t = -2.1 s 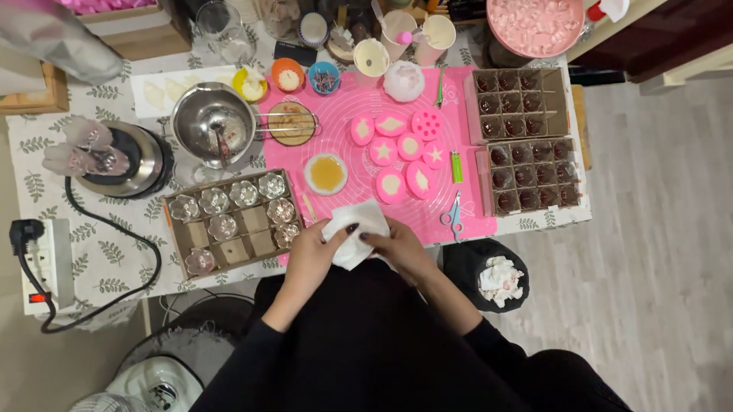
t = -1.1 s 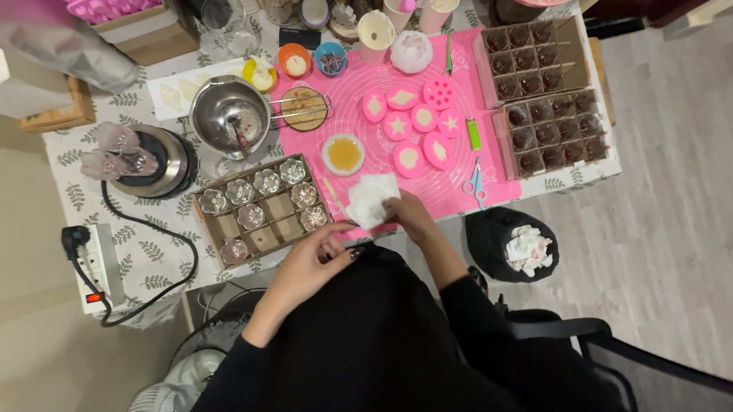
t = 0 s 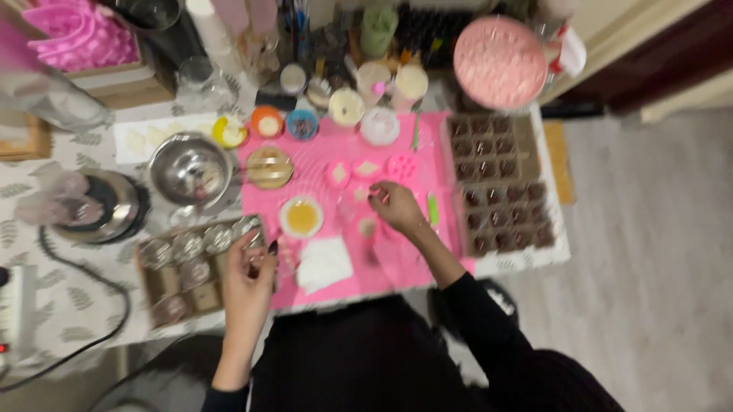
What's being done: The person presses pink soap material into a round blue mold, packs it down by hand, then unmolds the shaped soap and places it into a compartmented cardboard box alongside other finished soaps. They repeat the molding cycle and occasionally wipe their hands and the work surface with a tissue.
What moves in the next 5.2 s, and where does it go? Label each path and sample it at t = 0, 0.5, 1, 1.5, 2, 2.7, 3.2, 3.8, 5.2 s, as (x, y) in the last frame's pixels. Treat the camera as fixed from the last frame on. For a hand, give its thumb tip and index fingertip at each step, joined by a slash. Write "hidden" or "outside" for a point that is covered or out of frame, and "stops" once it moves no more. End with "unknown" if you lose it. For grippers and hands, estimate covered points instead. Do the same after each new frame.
blue silicone cup of wicks: (302, 125) (302, 125) (302, 122) (322, 120) (361, 190) (337, 269) (359, 251) (477, 201) (470, 191)
small candle wick: hidden hidden hidden hidden hidden hidden hidden (495, 191) (499, 159)
left hand: (272, 258)/(257, 235) (312, 143)/(284, 93) (307, 138)/(287, 105) (332, 135)/(314, 106) (372, 211)/(352, 168) (354, 281)/(343, 239) (376, 268)/(358, 225) (484, 223)/(476, 179) (495, 178)/(473, 165)
right hand: (372, 198)/(373, 190) (393, 185)/(389, 178) (416, 181)/(409, 173) (377, 155)/(365, 136) (377, 180)/(361, 159) (343, 267)/(336, 256) (380, 257)/(376, 244) (507, 196)/(503, 187) (521, 157)/(511, 151)

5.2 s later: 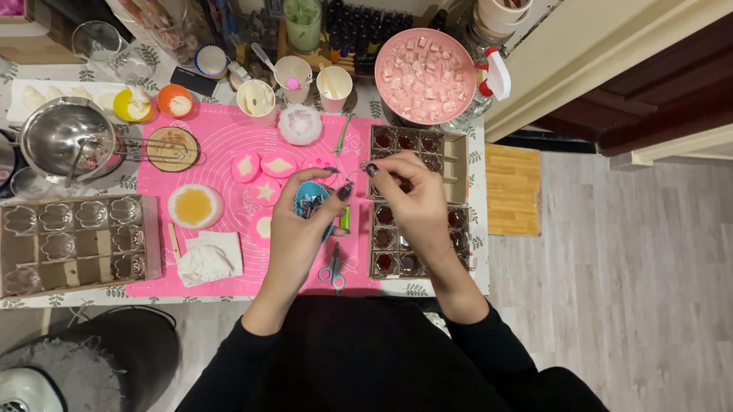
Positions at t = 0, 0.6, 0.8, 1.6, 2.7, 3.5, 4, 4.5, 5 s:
blue silicone cup of wicks: (312, 203) (323, 201) (323, 202) (312, 214) (318, 202) (337, 201) (344, 201) (336, 203) (337, 203)
small candle wick: hidden hidden hidden hidden hidden hidden (359, 190) (424, 138) (405, 143)
left hand: (344, 193)/(332, 175) (344, 195)/(348, 178) (344, 196)/(346, 178) (299, 190)/(315, 186) (297, 180)/(323, 175) (316, 175)/(339, 163) (325, 177)/(348, 166) (320, 178)/(340, 171) (322, 179)/(342, 173)
right hand: (376, 174)/(368, 166) (377, 176)/(372, 172) (380, 178)/(376, 170) (393, 142)/(393, 136) (405, 153)/(409, 146) (359, 203)/(359, 191) (376, 191)/(370, 183) (432, 142)/(433, 136) (408, 149)/(409, 139)

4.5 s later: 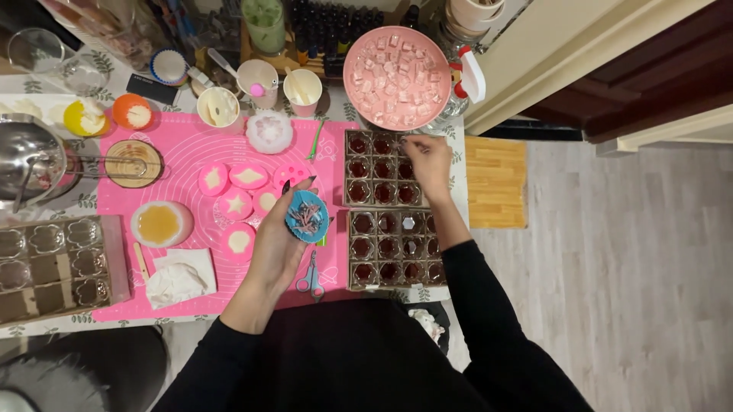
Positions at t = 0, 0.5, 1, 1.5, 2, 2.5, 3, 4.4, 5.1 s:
blue silicone cup of wicks: (307, 216) (309, 216) (311, 218) (315, 217) (316, 220) (319, 226) (318, 225) (319, 224) (324, 216)
small candle wick: (400, 140) (382, 144) (386, 142) hidden hidden hidden hidden hidden hidden
left hand: (287, 193)/(310, 183) (290, 193)/(312, 184) (290, 193)/(315, 185) (292, 194)/(319, 183) (293, 197)/(318, 184) (299, 199)/(322, 188) (298, 200)/(320, 186) (303, 201)/(323, 186) (332, 232)/(331, 182)
right hand: (408, 143)/(410, 137) (385, 150)/(386, 139) (391, 147)/(394, 138) (374, 198)/(370, 184) (330, 233)/(324, 218) (334, 239)/(322, 225) (332, 237)/(328, 225) (328, 231)/(333, 225) (344, 219)/(342, 209)

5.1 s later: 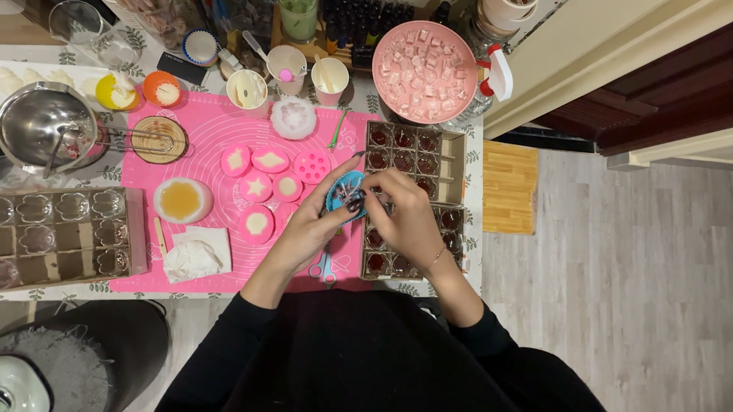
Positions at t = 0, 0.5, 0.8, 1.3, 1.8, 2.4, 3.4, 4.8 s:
right hand: (368, 197)/(366, 187) (367, 194)/(367, 184) (367, 190)/(366, 180) (364, 197)/(364, 188) (347, 208)/(351, 192) (356, 212)/(352, 195) (367, 194)/(371, 185) (437, 147)/(438, 140)

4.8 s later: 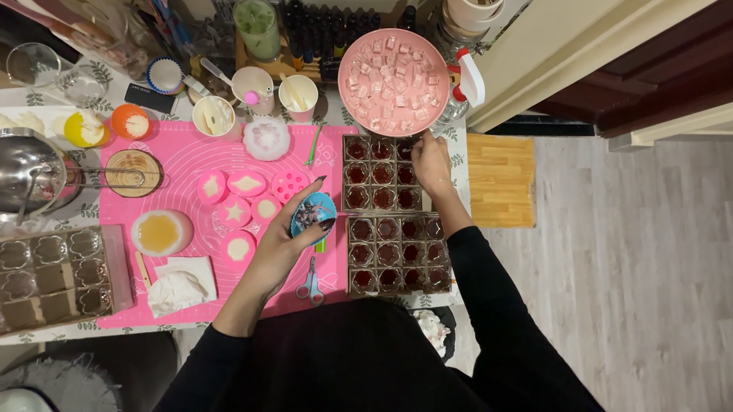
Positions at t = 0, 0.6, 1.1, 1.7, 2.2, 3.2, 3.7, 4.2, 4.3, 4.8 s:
blue silicone cup of wicks: (314, 216) (315, 218) (331, 217) (314, 218) (313, 215) (317, 217) (311, 216) (312, 216) (316, 218) (321, 221)
left hand: (325, 228)/(321, 184) (311, 214)/(321, 184) (310, 198)/(335, 182) (294, 203)/(318, 180) (294, 199)/(316, 178) (300, 202)/(320, 182) (297, 203)/(318, 181) (299, 205)/(318, 181) (302, 207)/(320, 182) (312, 211)/(328, 187)
right hand: (418, 150)/(419, 143) (431, 146)/(432, 140) (365, 221)/(359, 203) (320, 234)/(322, 218) (328, 228)/(324, 219) (324, 233)/(326, 221) (324, 226)/(321, 216) (319, 232)/(321, 220) (317, 233)/(318, 222) (321, 225)/(327, 217)

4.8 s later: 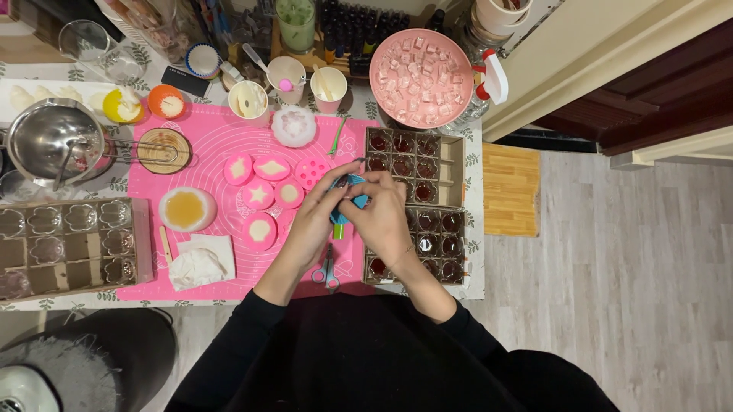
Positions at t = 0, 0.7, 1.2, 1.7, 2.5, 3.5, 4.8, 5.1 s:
blue silicone cup of wicks: (348, 198) (338, 195) (335, 201) (335, 202) (340, 199) (323, 197) (344, 200) (348, 202)
small candle wick: hidden hidden hidden hidden (351, 193) (373, 151) hidden hidden
left hand: (341, 188)/(357, 167) (325, 181)/(341, 160) (326, 181)/(341, 165) (322, 176)/(343, 167) (327, 175)/(350, 168) (308, 173)/(329, 167) (317, 171)/(354, 172) (328, 176)/(356, 178)
right hand: (345, 204)/(351, 199) (340, 205)/(345, 196) (346, 202)/(347, 187) (353, 198)/(353, 186) (360, 202)/(356, 194) (388, 158)/(383, 148) (362, 209)/(359, 189) (365, 200)/(360, 184)

